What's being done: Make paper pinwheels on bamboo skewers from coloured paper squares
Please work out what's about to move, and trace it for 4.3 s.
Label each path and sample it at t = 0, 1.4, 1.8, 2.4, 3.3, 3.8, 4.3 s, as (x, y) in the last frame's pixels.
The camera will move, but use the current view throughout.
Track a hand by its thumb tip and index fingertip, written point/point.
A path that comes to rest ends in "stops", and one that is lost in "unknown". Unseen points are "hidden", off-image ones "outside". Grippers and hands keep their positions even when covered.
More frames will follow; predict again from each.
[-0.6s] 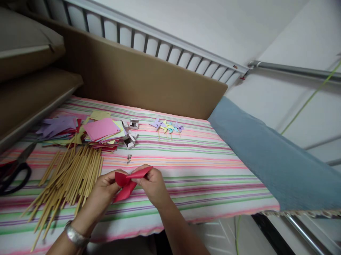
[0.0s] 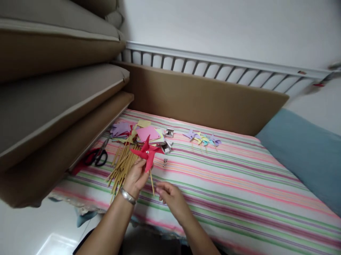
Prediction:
red paper pinwheel on a skewer: (148, 152) hidden hidden (221, 142) stops
pink paper square for a pinwheel: (148, 133) (148, 133) (148, 133) (144, 134) (147, 134) (151, 160) (158, 158)
left hand: (149, 159)/(146, 157) (173, 169)/(171, 167) (169, 167)/(169, 167) (152, 162)/(155, 162) (144, 156)/(148, 157) (148, 158)/(149, 154) (155, 159)/(157, 154)

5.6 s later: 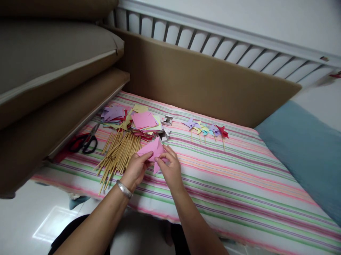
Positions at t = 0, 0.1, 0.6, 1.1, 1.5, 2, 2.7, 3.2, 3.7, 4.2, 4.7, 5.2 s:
pink paper square for a pinwheel: (155, 152) (155, 152) (156, 153) (158, 161) (161, 160) (149, 155) (152, 157) (156, 158) (157, 161) (158, 161) (164, 176) (163, 174)
left hand: (155, 152)/(154, 150) (155, 152)/(155, 150) (157, 154)/(156, 150) (160, 161)/(158, 155) (162, 160)/(159, 157) (151, 153)/(149, 152) (154, 156)/(151, 157) (157, 159)/(156, 158) (160, 163)/(158, 163) (159, 165)/(157, 164) (161, 177)/(159, 177) (161, 173)/(156, 169)
right hand: (157, 157)/(158, 160) (157, 157)/(158, 159) (158, 157)/(158, 159) (160, 159)/(165, 145) (162, 158)/(167, 145) (163, 163)/(160, 153) (163, 166)/(156, 165) (159, 166)/(158, 166) (158, 166)/(159, 166) (161, 166)/(162, 160) (162, 176)/(159, 156) (160, 172)/(159, 156)

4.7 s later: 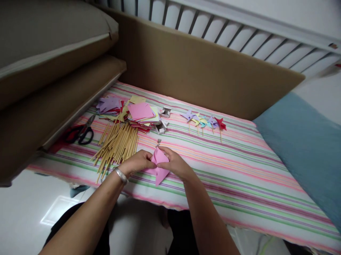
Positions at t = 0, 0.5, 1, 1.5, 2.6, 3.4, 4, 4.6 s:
pink paper square for a pinwheel: (159, 165) (158, 163) (159, 152) (152, 149) (152, 153) (154, 154) (157, 161) (158, 152)
left hand: (157, 167)/(155, 167) (157, 163)/(152, 159) (159, 151)/(158, 151) (153, 148)/(151, 147) (154, 154)/(149, 155) (154, 158)/(149, 159) (157, 158)/(153, 156) (158, 151)/(154, 154)
right hand: (157, 165)/(156, 146) (156, 162)/(155, 146) (159, 149)/(163, 141) (158, 148)/(162, 140) (155, 155)/(153, 156) (156, 157)/(156, 150) (156, 159)/(157, 150) (159, 150)/(162, 146)

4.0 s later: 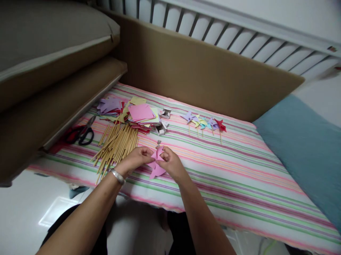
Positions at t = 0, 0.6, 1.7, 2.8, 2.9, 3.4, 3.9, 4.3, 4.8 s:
pink paper square for a pinwheel: (157, 162) (158, 154) (146, 148) (151, 154) (151, 154) (151, 154) (149, 148) (133, 139) (136, 142)
left hand: (156, 160)/(153, 157) (158, 153)/(154, 156) (147, 147)/(145, 147) (153, 154)/(150, 155) (153, 155)/(150, 155) (154, 156)/(149, 157) (149, 149)/(147, 148) (135, 140)/(134, 138) (137, 142)/(137, 140)
right hand: (156, 161)/(157, 152) (158, 152)/(161, 148) (154, 160)/(149, 151) (153, 156)/(154, 159) (154, 156)/(154, 159) (154, 157)/(154, 158) (161, 151)/(161, 147) (160, 149)/(158, 146) (159, 149)/(156, 150)

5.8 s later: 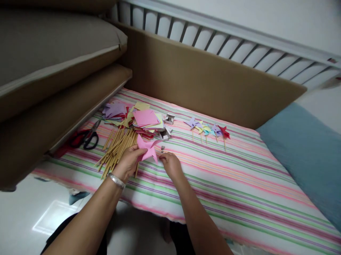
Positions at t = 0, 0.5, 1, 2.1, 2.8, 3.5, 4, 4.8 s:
pink paper square for a pinwheel: (148, 148) (145, 147) (149, 150) (163, 154) (163, 155) (164, 156) stops
small metal thumbtack: (160, 157) (161, 159) (166, 152) (164, 157) (164, 157) (164, 157) (163, 158) hidden
left hand: (150, 149)/(149, 146) (147, 149)/(146, 145) (150, 150)/(149, 147) (164, 156)/(162, 156) stops
right hand: (163, 159)/(158, 159) (164, 160)/(160, 159) (167, 154)/(164, 154) (165, 158)/(164, 157) (165, 158)/(165, 158) (165, 158)/(166, 158) (164, 157)/(167, 157) (163, 159)/(166, 160)

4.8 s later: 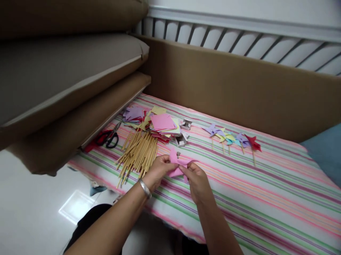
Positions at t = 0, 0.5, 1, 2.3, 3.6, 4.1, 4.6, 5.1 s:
pink paper square for a pinwheel: (180, 164) (191, 162) (197, 162) (191, 160) (186, 168) (180, 165) stops
bamboo skewer: hidden hidden hidden hidden (167, 152) (171, 154) (175, 156) (175, 158)
left hand: (182, 165)/(179, 163) (150, 147)/(151, 147) (144, 146)/(142, 146) unknown
right hand: (180, 166)/(182, 167) (193, 162)/(193, 159) (200, 162)/(200, 158) (195, 160)/(194, 154) (183, 170)/(183, 170) (179, 164)/(177, 164) (184, 164)/(178, 163) (184, 163)/(178, 163)

